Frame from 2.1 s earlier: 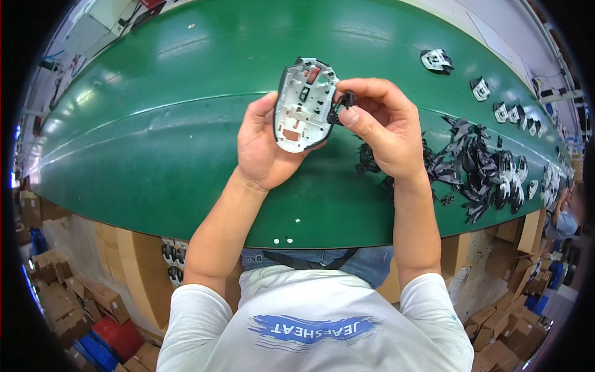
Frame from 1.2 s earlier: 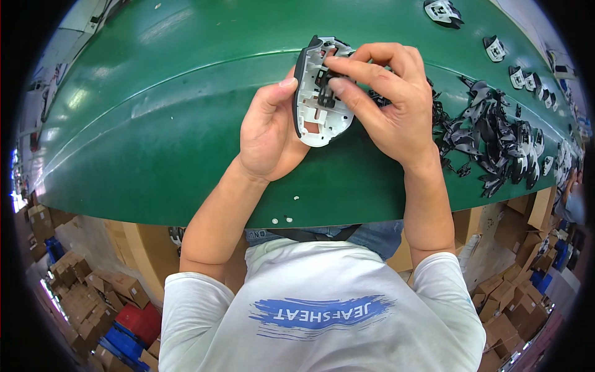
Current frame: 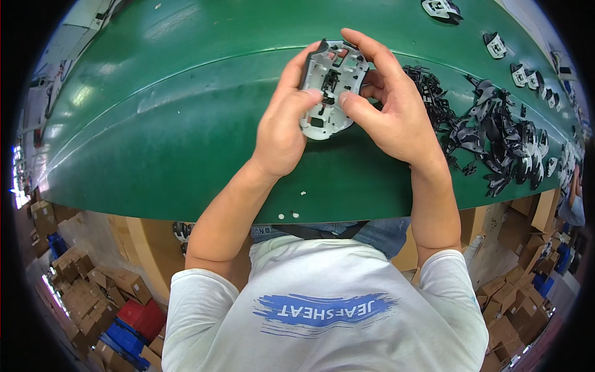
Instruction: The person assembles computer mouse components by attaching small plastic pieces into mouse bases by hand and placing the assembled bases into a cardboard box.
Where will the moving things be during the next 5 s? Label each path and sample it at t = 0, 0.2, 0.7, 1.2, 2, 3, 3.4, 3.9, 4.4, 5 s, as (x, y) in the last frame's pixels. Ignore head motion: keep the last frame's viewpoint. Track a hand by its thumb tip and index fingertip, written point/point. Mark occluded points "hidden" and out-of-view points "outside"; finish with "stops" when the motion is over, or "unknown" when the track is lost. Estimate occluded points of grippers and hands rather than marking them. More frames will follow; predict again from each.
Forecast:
white and black mouse shell: (332, 89) (335, 85) (331, 82) (342, 83) (339, 85) (339, 90) (335, 88) (284, 120) (213, 259) (242, 248)
small black plastic insert: (329, 86) (333, 83) (325, 81) (334, 80) (332, 87) (335, 92) (303, 107) (259, 130) hidden hidden
left hand: (311, 91)/(321, 44) (322, 108)/(317, 51) (313, 97)/(306, 53) (327, 95)/(319, 45) (297, 72)/(333, 48) (305, 79)/(332, 52) (304, 68)/(338, 47) (209, 131)/(259, 91) (218, 264)/(199, 256) (246, 255)/(232, 249)
right hand: (345, 97)/(344, 40) (349, 91)/(347, 37) (335, 98)/(339, 35) (343, 97)/(344, 34) (356, 89)/(344, 32) (343, 99)/(342, 34) (341, 97)/(341, 26) (319, 127)/(326, 35) (364, 65)/(348, 35) (404, 76)/(395, 52)

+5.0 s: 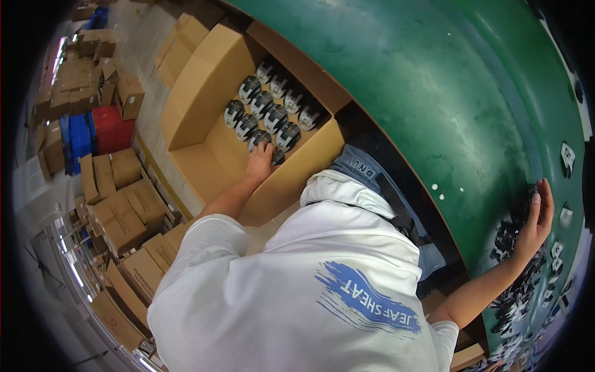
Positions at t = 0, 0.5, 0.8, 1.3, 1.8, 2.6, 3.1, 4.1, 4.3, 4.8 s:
white and black mouse shell: (567, 158) (567, 158) (567, 158) (563, 148) (552, 123) (554, 163) (546, 172) (543, 170) (546, 170) (549, 173)
left hand: (277, 165)/(272, 149) (257, 50)/(244, 33) (509, 65)/(516, 51) (552, 130)/(562, 119) (532, 76)/(546, 98) (545, 125)/(552, 151) (545, 142)/(546, 167) (532, 172)/(540, 153) (535, 171)/(545, 153) (534, 167)/(544, 154)
right hand: (539, 195)/(546, 180) (546, 190)/(553, 181) (506, 178)/(507, 170) (513, 167)/(517, 160) (500, 173)/(509, 170) (546, 176)/(558, 171) (542, 182)/(550, 177) (543, 179)/(551, 174) (541, 180)/(549, 172) (540, 180)/(562, 162)

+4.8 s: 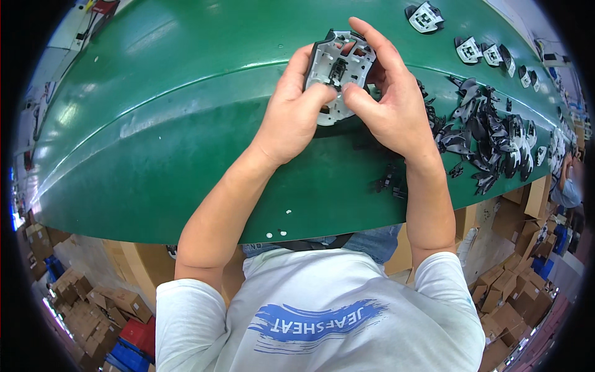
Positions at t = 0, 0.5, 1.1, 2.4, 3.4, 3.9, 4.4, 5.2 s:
white and black mouse shell: (338, 76) (339, 78) (352, 73) (203, 280) hidden hidden hidden hidden
white and black mouse shell: (425, 18) (425, 18) (425, 18) (425, 18) (425, 18) (425, 18) (309, 30) (314, 63)
small black plastic insert: hidden hidden hidden hidden hidden hidden (384, 155) (306, 45)
left hand: (329, 90)/(334, 51) (325, 91)/(317, 44) (322, 58)/(345, 48) (210, 282)/(193, 282) (106, 239)/(95, 232) (401, 17)/outside (274, 18)/(322, 5) (289, 55)/(311, 26)
right hand: (352, 87)/(356, 24) (347, 89)/(348, 29) (351, 84)/(363, 20) (422, 149)/(416, 135) (399, 154)/(400, 150) (393, 181)/(397, 171) (393, 160)/(401, 149) (321, 51)/(304, 23)

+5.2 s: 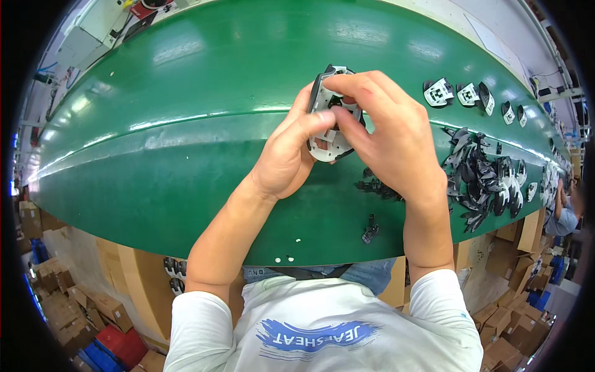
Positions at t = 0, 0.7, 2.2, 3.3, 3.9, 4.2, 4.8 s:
white and black mouse shell: (333, 113) (331, 110) (325, 107) (331, 104) (323, 161) (186, 231) (198, 313)
small black plastic insert: (335, 104) (331, 108) (325, 105) (331, 103) (327, 143) (187, 219) hidden
left hand: (320, 109)/(337, 84) (330, 132)/(327, 74) (315, 122)/(304, 77) (320, 119)/(313, 73) (272, 147)/(325, 108) (152, 230)/(180, 205) (206, 313)/(187, 310)
right hand: (345, 109)/(337, 87) (351, 111)/(350, 97) (337, 120)/(330, 63) (343, 118)/(340, 54) (334, 192)/(349, 65) (368, 234)/(356, 193) (385, 185)/(375, 166)

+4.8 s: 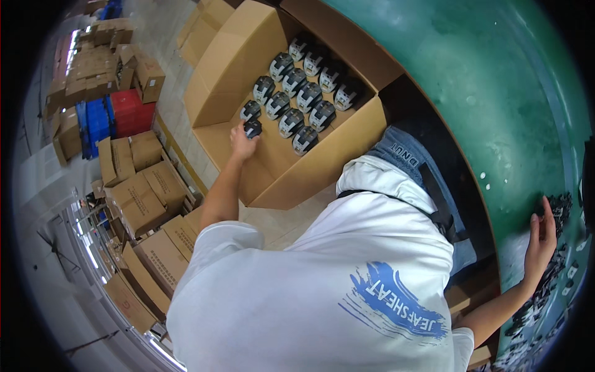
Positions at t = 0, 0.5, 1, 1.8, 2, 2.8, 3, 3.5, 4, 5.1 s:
white and black mouse shell: (252, 128) (266, 123) (260, 121) (264, 123) (264, 123) hidden hidden hidden hidden hidden
left hand: (257, 135)/(241, 117) (270, 126)/(250, 113) (247, 111)/(235, 118) (293, 127)/(274, 111) (296, 141)/(286, 113) (397, 13)/outside unknown
right hand: (536, 216)/(543, 199) (537, 224)/(544, 209) (535, 223)/(543, 208) (530, 227)/(539, 215) (528, 224)/(538, 213) (536, 230)/(546, 226) (538, 220)/(548, 220) (542, 223)/(552, 215) (562, 154)/(564, 148) (568, 173)/(569, 171)

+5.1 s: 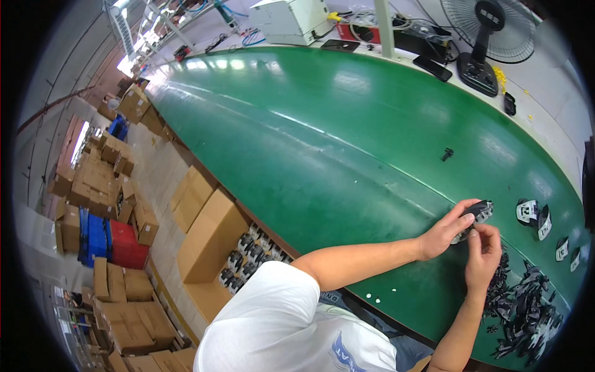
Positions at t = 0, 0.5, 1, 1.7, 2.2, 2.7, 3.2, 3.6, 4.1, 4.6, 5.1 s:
white and black mouse shell: (472, 219) (479, 222) (488, 222) (486, 234) (480, 236) (483, 237) (480, 226) (482, 231) (473, 223) (479, 229) (485, 236)
left hand: (467, 213)/(478, 200) (460, 217)/(472, 200) (457, 207)/(471, 196) (456, 209)/(475, 213) (461, 215)/(475, 218) (467, 228)/(473, 214) (457, 236)/(468, 205) (467, 236)/(474, 210) (460, 229)/(467, 203) (465, 237)/(470, 208) (462, 248)/(477, 206)
right hand: (472, 231)/(474, 228) (466, 233)/(469, 228) (476, 230)/(478, 227) (475, 232)/(479, 229) (472, 233)/(476, 232) (471, 231)/(477, 234) (481, 233)/(492, 218) (474, 239)/(495, 211) (472, 233)/(490, 202) (473, 238)/(493, 205) (476, 248)/(499, 206)

